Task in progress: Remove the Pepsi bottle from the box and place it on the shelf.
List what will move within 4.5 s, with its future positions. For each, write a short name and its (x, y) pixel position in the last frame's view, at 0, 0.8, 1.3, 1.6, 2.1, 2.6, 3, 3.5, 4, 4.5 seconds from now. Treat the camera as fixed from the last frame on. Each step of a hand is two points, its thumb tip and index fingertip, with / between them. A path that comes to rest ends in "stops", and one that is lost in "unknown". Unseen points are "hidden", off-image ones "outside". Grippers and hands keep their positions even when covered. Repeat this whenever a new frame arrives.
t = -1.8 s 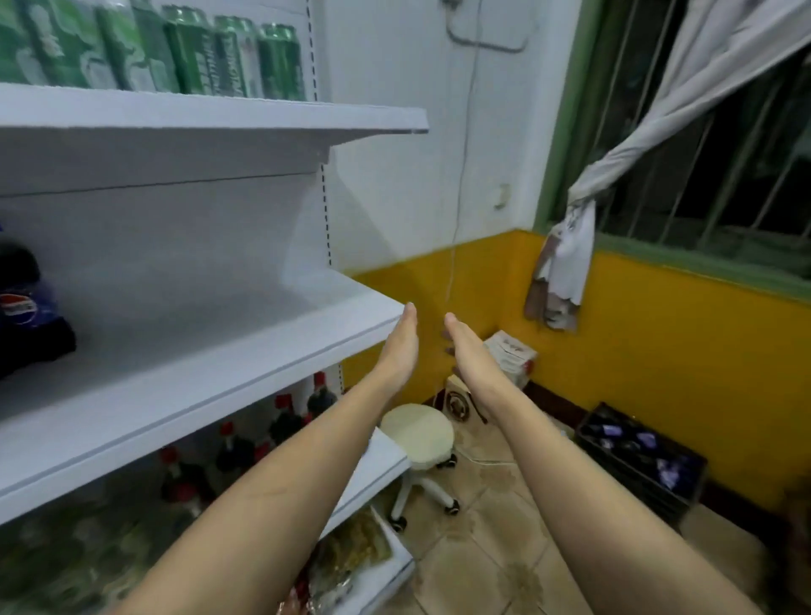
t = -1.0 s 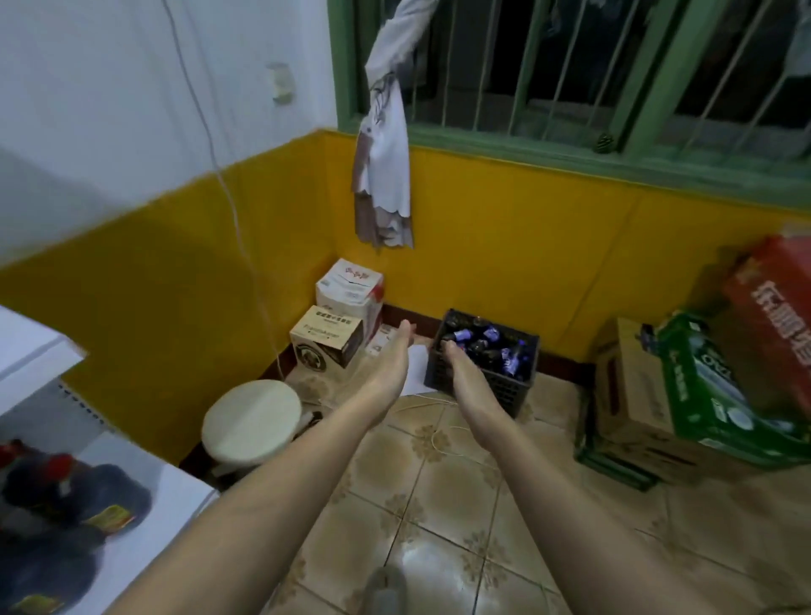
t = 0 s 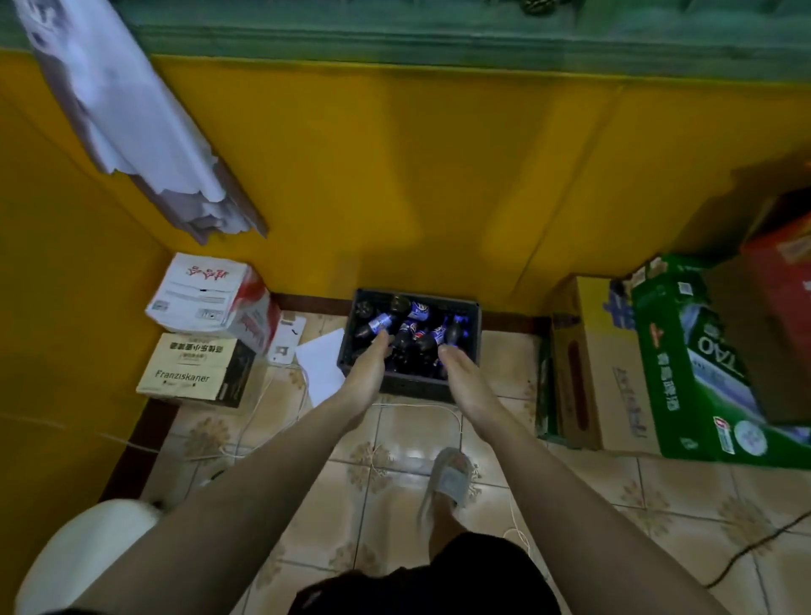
Pepsi bottle with blue cap: hidden (407, 327) (407, 333) (404, 332) (394, 311) (318, 155) (225, 40) (195, 142) outside hidden
Pepsi bottle with blue cap: (452, 337) (452, 337) (450, 344) (449, 342) (429, 304) (369, 158) (307, 37) (290, 80) (74, 316) hidden
left hand: (386, 327)/(393, 333) (400, 344)/(396, 344) (417, 336)/(401, 328) (411, 330)/(406, 337) (396, 317)/(401, 324) (322, 162)/(332, 183) (226, 31)/(239, 73) (208, 158)/(205, 170) outside unknown
right hand: (441, 343)/(441, 341) (446, 360)/(451, 357) (435, 354)/(455, 352) (440, 346)/(449, 349) (423, 306)/(425, 314) (362, 154)/(361, 185) (302, 41)/(296, 56) (302, 82)/(268, 114) (104, 318)/(68, 355) unknown

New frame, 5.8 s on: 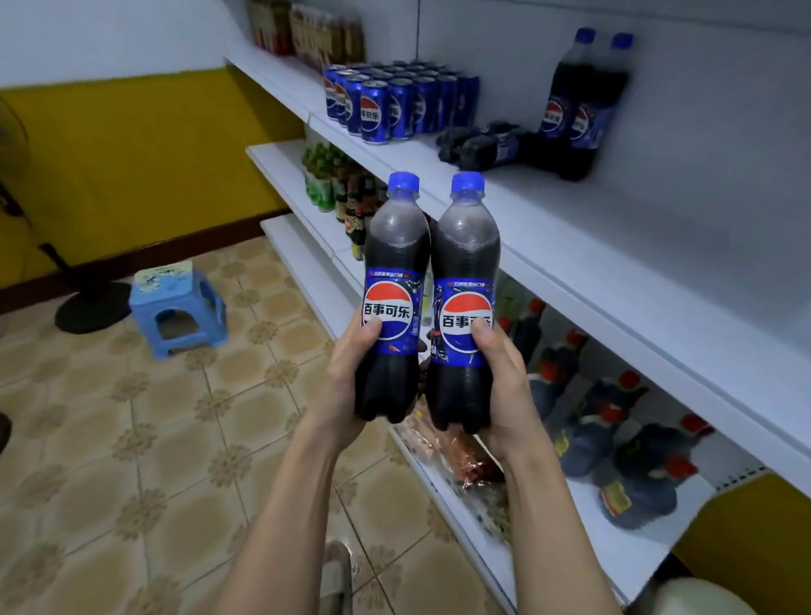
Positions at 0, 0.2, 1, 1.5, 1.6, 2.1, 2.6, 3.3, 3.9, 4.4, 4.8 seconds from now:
Pepsi bottle with blue cap: (393, 306) (394, 223) (557, 104) (614, 121) (620, 122) (631, 120) (629, 116) (616, 120) (616, 120) hidden hidden
Pepsi bottle with blue cap: (463, 311) (462, 240) (643, 120) (662, 145) (663, 149) (672, 146) (669, 146) (654, 131) (654, 131) hidden hidden
left hand: (394, 314)/(404, 319) (398, 242)/(409, 241) (566, 152)/(559, 111) (615, 166)/(611, 122) (619, 166)/(613, 124) (628, 162)/(615, 127) (619, 164)/(605, 132) (546, 151)/(560, 164) (789, 410)/outside unknown
right hand: (466, 323)/(446, 315) (454, 243)/(444, 250) (597, 134)/(632, 122) (623, 163)/(660, 144) (626, 168)/(663, 147) (629, 160)/(680, 148) (636, 189)/(667, 177) (613, 194)/(622, 199) outside unknown

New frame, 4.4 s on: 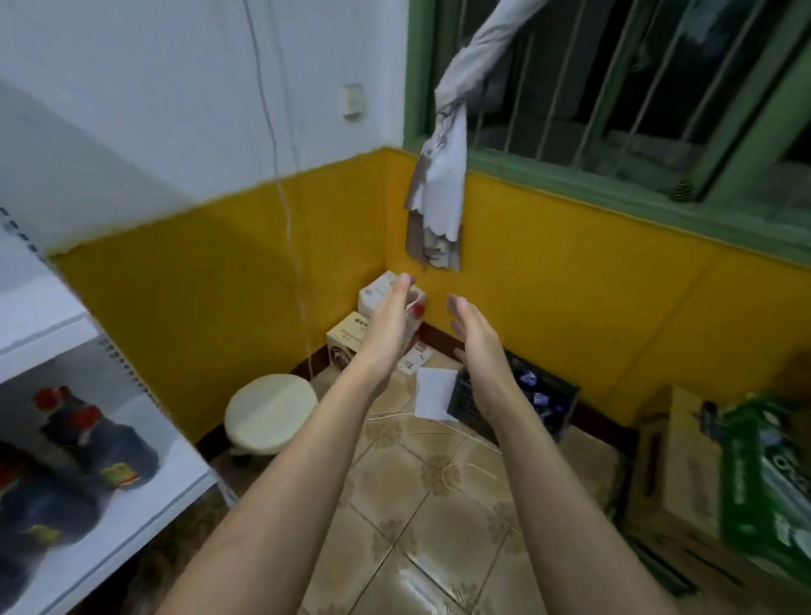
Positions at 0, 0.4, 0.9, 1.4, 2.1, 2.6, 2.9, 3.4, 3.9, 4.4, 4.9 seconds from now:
Pepsi bottle with blue cap: hidden hidden hidden (537, 358) (537, 358) (533, 373) (523, 379) (527, 355) (549, 251) (549, 174) (527, 160)
Pepsi bottle with blue cap: hidden hidden hidden hidden (544, 404) (540, 417) (543, 410) (549, 377) (574, 268) (570, 181) (563, 173)
left hand: (405, 275)/(419, 274) (496, 244)/(502, 251) (532, 242)/(534, 253) (558, 289)/(553, 300) (518, 369)/(517, 359) (520, 387)/(524, 372) (515, 394)/(508, 382) (525, 365)/(520, 369) (546, 268)/(540, 272) (541, 186)/(549, 193) (526, 168)/(535, 184)
right hand: (459, 299)/(439, 295) (522, 256)/(515, 256) (544, 254)/(544, 258) (565, 305)/(559, 309) (528, 400)/(534, 413) (534, 410)/(549, 428) (537, 409)/(553, 419) (542, 373)/(554, 381) (576, 261)/(582, 266) (579, 172)/(567, 174) (573, 163)/(554, 170)

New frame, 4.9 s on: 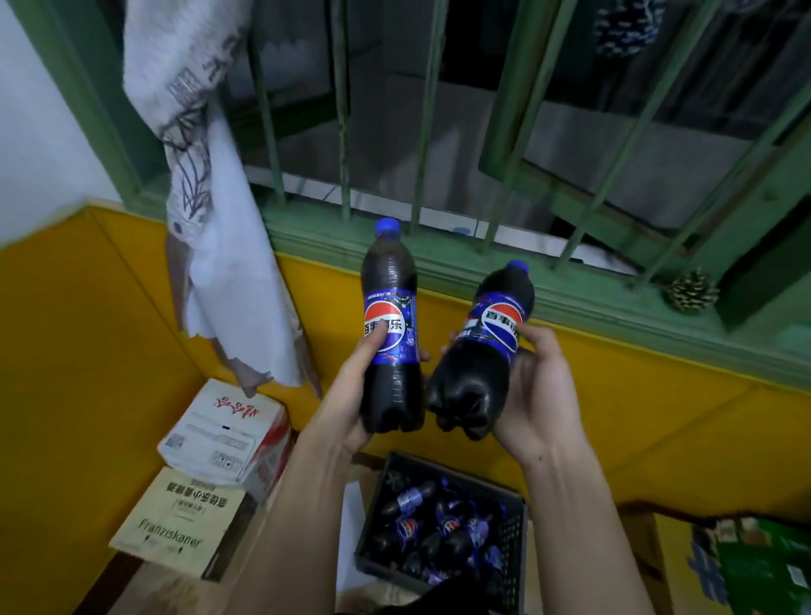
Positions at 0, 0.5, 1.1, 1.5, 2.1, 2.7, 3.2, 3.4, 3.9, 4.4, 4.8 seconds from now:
Pepsi bottle with blue cap: (390, 330) (374, 360) hidden hidden hidden hidden hidden hidden hidden hidden hidden
Pepsi bottle with blue cap: (488, 345) (484, 333) outside hidden hidden hidden hidden hidden hidden hidden hidden
left hand: (392, 326)/(421, 340) (351, 338)/(365, 334) unknown
right hand: (510, 317)/(461, 322) (500, 322)/(437, 315) outside unknown

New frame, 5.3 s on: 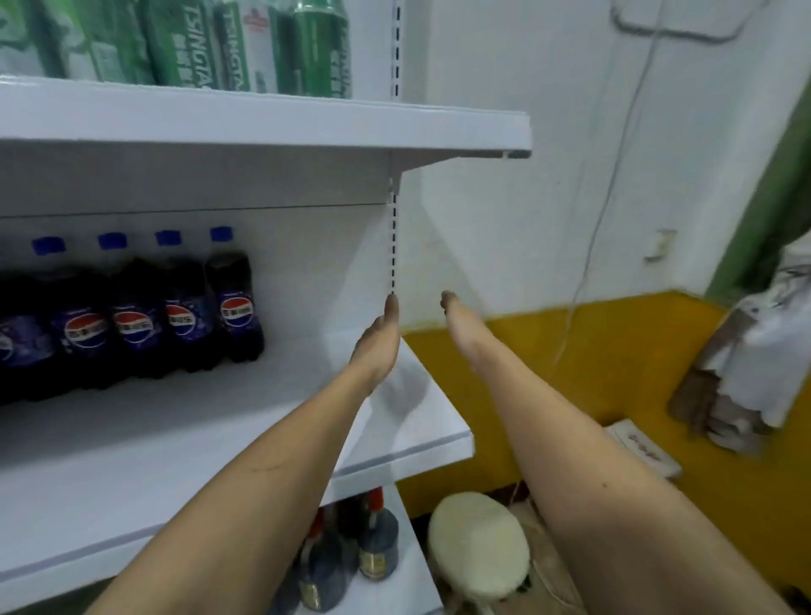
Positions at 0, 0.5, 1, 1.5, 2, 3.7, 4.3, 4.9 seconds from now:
left hand: (392, 293)/(389, 312) (750, 347)/(724, 363) outside outside outside unknown
right hand: (447, 292)/(443, 297) (802, 368)/(769, 370) outside outside outside outside outside outside

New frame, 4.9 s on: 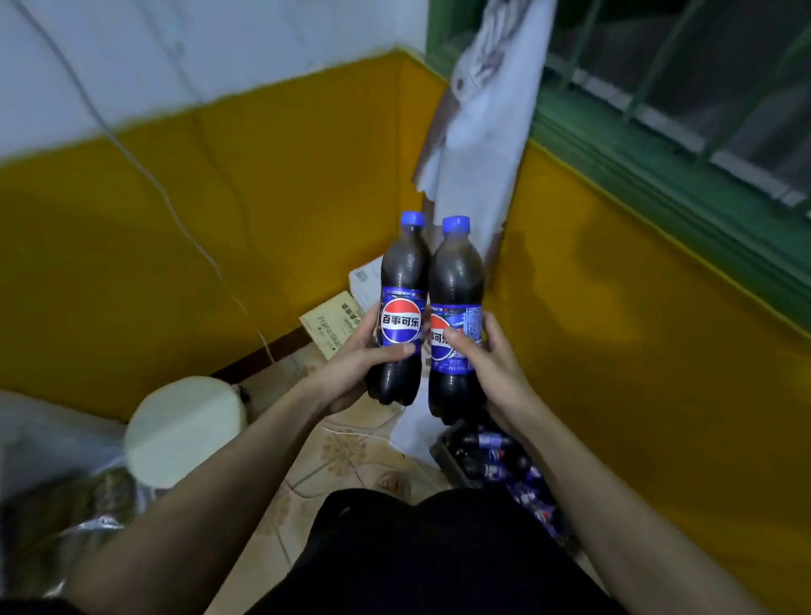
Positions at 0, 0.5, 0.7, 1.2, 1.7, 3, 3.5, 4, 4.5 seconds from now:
Pepsi bottle with blue cap: (402, 314) (169, 411) outside hidden hidden hidden hidden hidden hidden
Pepsi bottle with blue cap: (455, 326) (292, 357) (64, 479) hidden hidden hidden hidden hidden hidden
left hand: (415, 354)/(410, 305) (235, 453)/(186, 373) outside unknown
right hand: (438, 333)/(450, 312) (274, 379)/(270, 329) outside/(11, 456) unknown

